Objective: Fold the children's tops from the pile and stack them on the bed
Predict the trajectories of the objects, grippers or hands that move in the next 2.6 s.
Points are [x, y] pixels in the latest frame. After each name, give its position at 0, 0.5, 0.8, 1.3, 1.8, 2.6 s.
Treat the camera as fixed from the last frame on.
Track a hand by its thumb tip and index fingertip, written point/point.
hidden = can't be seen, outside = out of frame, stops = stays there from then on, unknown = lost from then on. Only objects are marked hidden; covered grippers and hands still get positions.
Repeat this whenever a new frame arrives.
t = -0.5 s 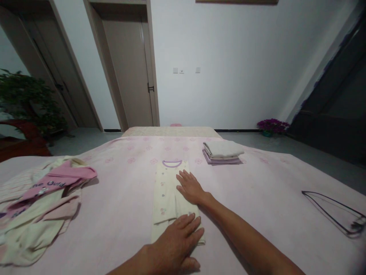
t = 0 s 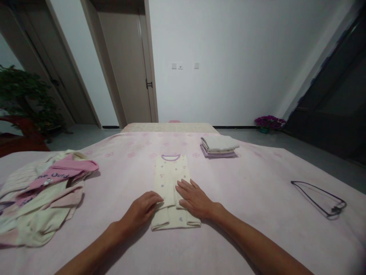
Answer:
cream patterned children's top with purple collar: [173, 189] [174, 189] [174, 188] [173, 188] [172, 182] [171, 182]
left hand: [158, 205]/[164, 204] [154, 205]/[161, 204] [154, 202]/[161, 200] [155, 202]/[160, 200] [157, 184]/[155, 191] [155, 201]/[162, 184]
right hand: [182, 201]/[176, 188] [195, 201]/[188, 202] [193, 199]/[187, 198] [193, 202]/[185, 198] [189, 182]/[185, 178] [188, 202]/[181, 183]

